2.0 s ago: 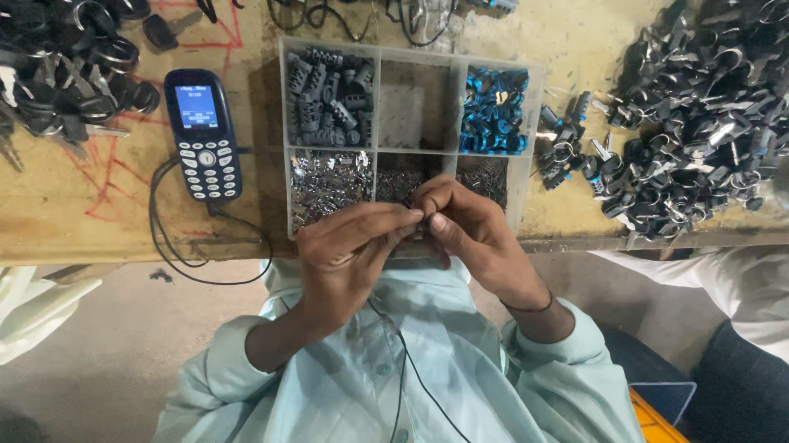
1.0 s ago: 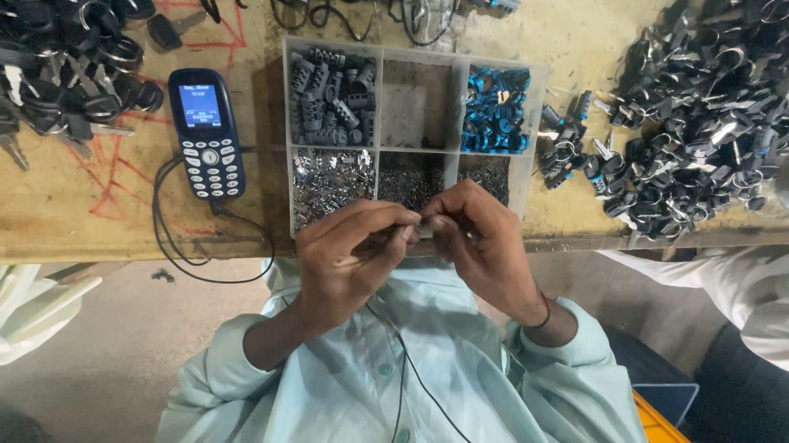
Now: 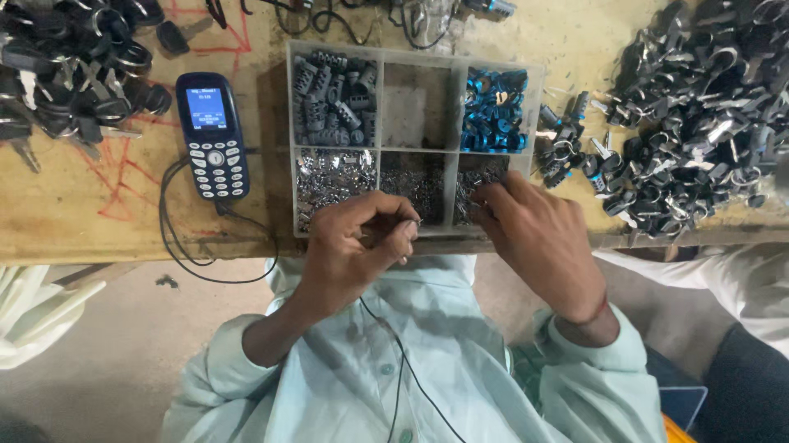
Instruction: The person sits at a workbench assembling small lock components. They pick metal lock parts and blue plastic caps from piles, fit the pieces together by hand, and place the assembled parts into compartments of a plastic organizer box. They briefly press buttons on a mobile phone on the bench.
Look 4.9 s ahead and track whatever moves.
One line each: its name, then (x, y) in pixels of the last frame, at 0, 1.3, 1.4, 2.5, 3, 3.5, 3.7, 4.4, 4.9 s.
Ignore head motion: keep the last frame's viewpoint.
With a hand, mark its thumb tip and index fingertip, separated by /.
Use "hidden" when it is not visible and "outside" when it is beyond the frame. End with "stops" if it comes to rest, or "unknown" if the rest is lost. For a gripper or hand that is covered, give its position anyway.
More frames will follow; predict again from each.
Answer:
grey lock cylinder: hidden hidden hidden hidden (377, 96) (435, 223) (428, 228) (431, 232) (443, 226)
tiny metal lock plate: (414, 225) (441, 266) (442, 258) (417, 238) (419, 238) (420, 229) (421, 232) hidden hidden
left hand: (412, 228)/(412, 221) (427, 269)/(431, 262) (432, 262)/(432, 250) (410, 241)/(416, 236) (409, 244)/(414, 237) (416, 234)/(411, 231) (417, 237)/(409, 236) (424, 243)/(427, 229) (428, 254)/(439, 233)
right hand: (470, 212)/(481, 203) (447, 278)/(456, 264) (444, 275)/(454, 259) (365, 106)/(366, 81) (391, 117)/(371, 91) (459, 217)/(445, 192) (446, 235)/(434, 215) (512, 91)/(514, 88) (461, 226)/(461, 203)

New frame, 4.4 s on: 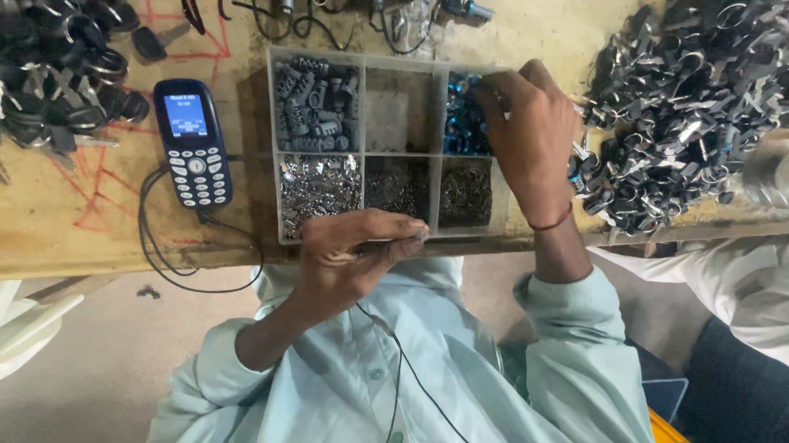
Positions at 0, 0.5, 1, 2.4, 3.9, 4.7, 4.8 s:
bunch of black keys with lock cylinders: (541, 146) (541, 146) (541, 146) (540, 151) (594, 221) (539, 146) (539, 146)
blue lock cap: hidden (447, 219) (426, 243) (420, 235) hidden hidden hidden
left hand: (410, 246)/(413, 232) (414, 256)/(424, 235) (403, 270)/(410, 251) (414, 246)/(420, 224) (421, 246)/(402, 188) (321, 223)/(312, 211) (321, 227)/(313, 207)
right hand: (492, 95)/(493, 92) (446, 228)/(446, 205) (442, 248)/(443, 217) (537, 145)/(536, 134) (583, 196)/(673, 146) (402, 220)/(397, 204) (397, 220)/(396, 203)

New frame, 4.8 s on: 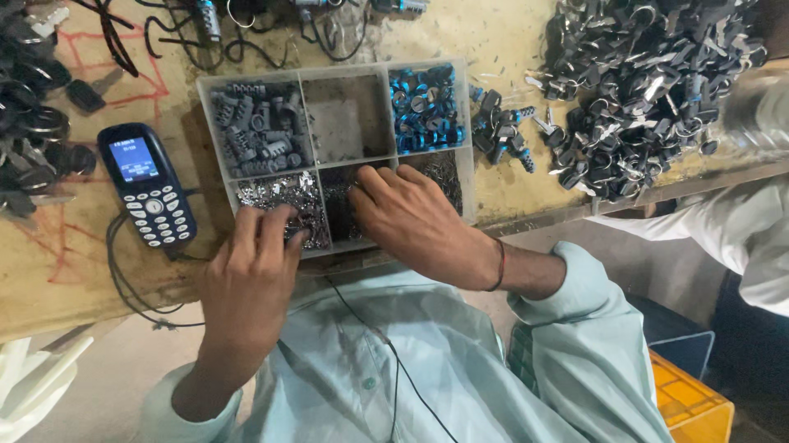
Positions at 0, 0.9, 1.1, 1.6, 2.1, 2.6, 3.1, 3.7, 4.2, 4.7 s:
tiny metal lock plate: hidden (342, 232) (344, 226) (297, 232) (396, 247) (405, 245) (376, 244) (393, 245) (397, 244) (407, 248)
left hand: (298, 241)/(285, 224) (339, 234)/(331, 225) (330, 232)/(330, 218) (290, 240)/(289, 224) (382, 251)/(390, 237) (387, 253)/(393, 238) (370, 247)/(370, 236) (386, 250)/(386, 240) (391, 250)/(388, 240) (395, 256)/(396, 243)
right hand: (372, 223)/(368, 206) (397, 222)/(394, 219) (403, 227)/(400, 223) (393, 221)/(394, 219) (413, 247)/(409, 240) (414, 241)/(410, 239) (418, 215)/(422, 202) (433, 203)/(435, 195) (441, 204)/(442, 191) (416, 258)/(420, 244)

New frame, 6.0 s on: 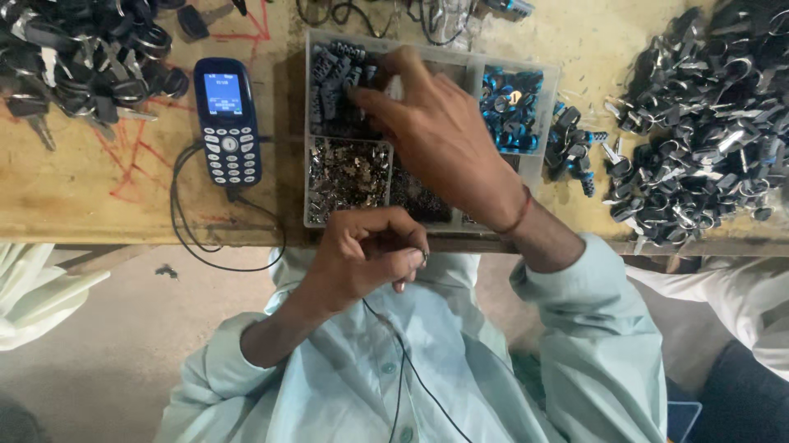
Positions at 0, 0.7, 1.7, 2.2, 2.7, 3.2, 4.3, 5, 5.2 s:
grey lock cylinder: hidden (411, 121) (427, 229) (425, 225) (428, 233) (435, 233) (455, 242) (448, 254) (439, 239)
blue lock cap: hidden hidden hidden hidden hidden hidden (465, 245) (459, 260) (449, 242)
tiny metal lock plate: (424, 257) (425, 248) (422, 230) hidden hidden hidden hidden hidden hidden
left hand: (413, 258)/(418, 255) (414, 250)/(419, 242) (422, 236)/(410, 234) (418, 227)/(410, 227) (419, 247)/(421, 232) (429, 243)/(432, 231) (441, 261)/(444, 253) (451, 265)/(461, 242) (437, 246)/(452, 227)
right hand: (387, 119)/(362, 94) (415, 135)/(414, 108) (448, 238)/(436, 216) (447, 232)/(430, 215) (503, 113)/(503, 101) (513, 104)/(512, 90) (475, 248)/(467, 238) (556, 200)/(553, 180) (556, 174)/(554, 156)

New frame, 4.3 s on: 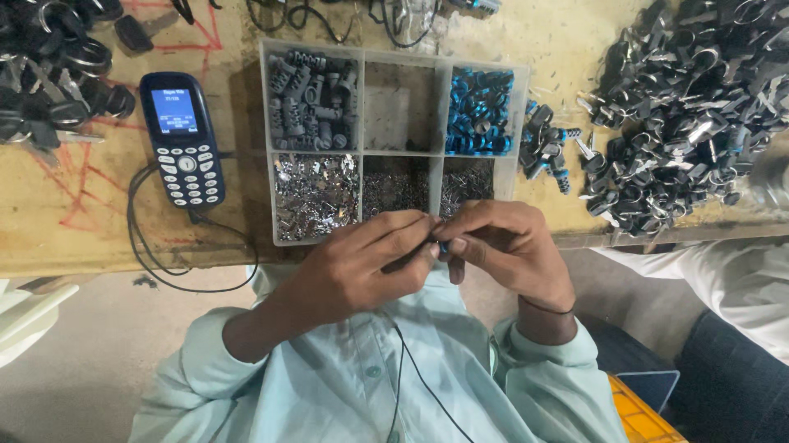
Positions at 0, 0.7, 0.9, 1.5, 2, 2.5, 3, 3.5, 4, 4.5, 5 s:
bunch of black keys with lock cylinders: (545, 143) (545, 143) (539, 137) (543, 231) (542, 233) (571, 175) (546, 155) (541, 152) (553, 148) stops
grey lock cylinder: (433, 244) (426, 257) (416, 242) (450, 248) (441, 245) hidden hidden hidden hidden hidden hidden
blue lock cap: (443, 246) (438, 262) (427, 244) (459, 252) (449, 249) hidden hidden hidden hidden hidden hidden
tiny metal lock plate: hidden hidden hidden hidden hidden hidden hidden hidden hidden (307, 226) (379, 219)
left hand: (419, 264)/(421, 257) (430, 267)/(438, 244) (415, 248)/(429, 229) (442, 258)/(459, 232) (432, 259)/(452, 234) (411, 221)/(413, 165) (308, 225)/(302, 200) (312, 228)/(304, 200) (304, 215)/(293, 211) (309, 230)/(295, 218) (365, 228)/(372, 214)
right hand: (453, 248)/(445, 238) (533, 194)/(529, 173) (531, 167)/(528, 149) (498, 256)/(514, 235) (490, 259)/(494, 227) (650, 160)/(685, 124) (529, 205)/(563, 139) (521, 186)/(567, 132) (391, 227)/(393, 216) (392, 218)/(390, 207) (415, 226)/(415, 213)

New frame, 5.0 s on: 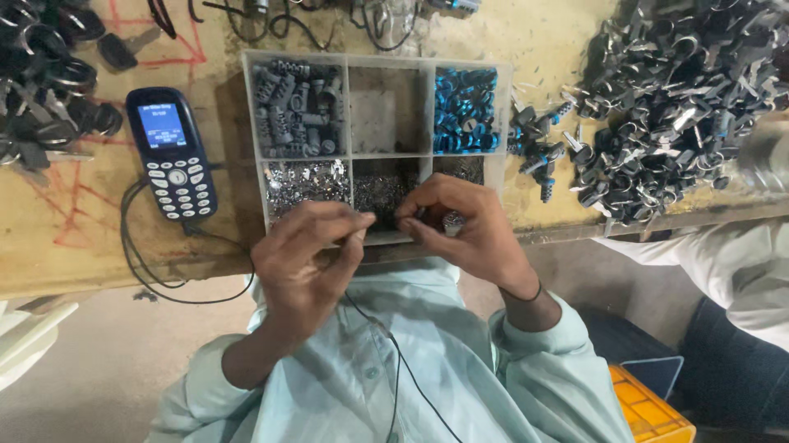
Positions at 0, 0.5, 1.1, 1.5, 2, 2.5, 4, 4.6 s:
grey lock cylinder: hidden hidden hidden hidden hidden hidden (392, 173) (422, 238)
tiny metal lock plate: (370, 221) (401, 215) (409, 238) (400, 233) (393, 237) (403, 227) (369, 222) (406, 242)
left hand: (356, 231)/(363, 217) (384, 227)/(394, 208) (395, 241)/(404, 228) (393, 241)/(393, 229) (389, 235)/(387, 228) (393, 227)/(398, 219) (360, 226)/(365, 221) (403, 252)/(395, 249)
right hand: (407, 226)/(406, 213) (420, 222)/(414, 218) (418, 235)/(413, 232) (410, 232)/(408, 204) (462, 199)/(462, 189) (404, 235)/(420, 226) (390, 180)/(379, 166) (409, 238)/(426, 218)

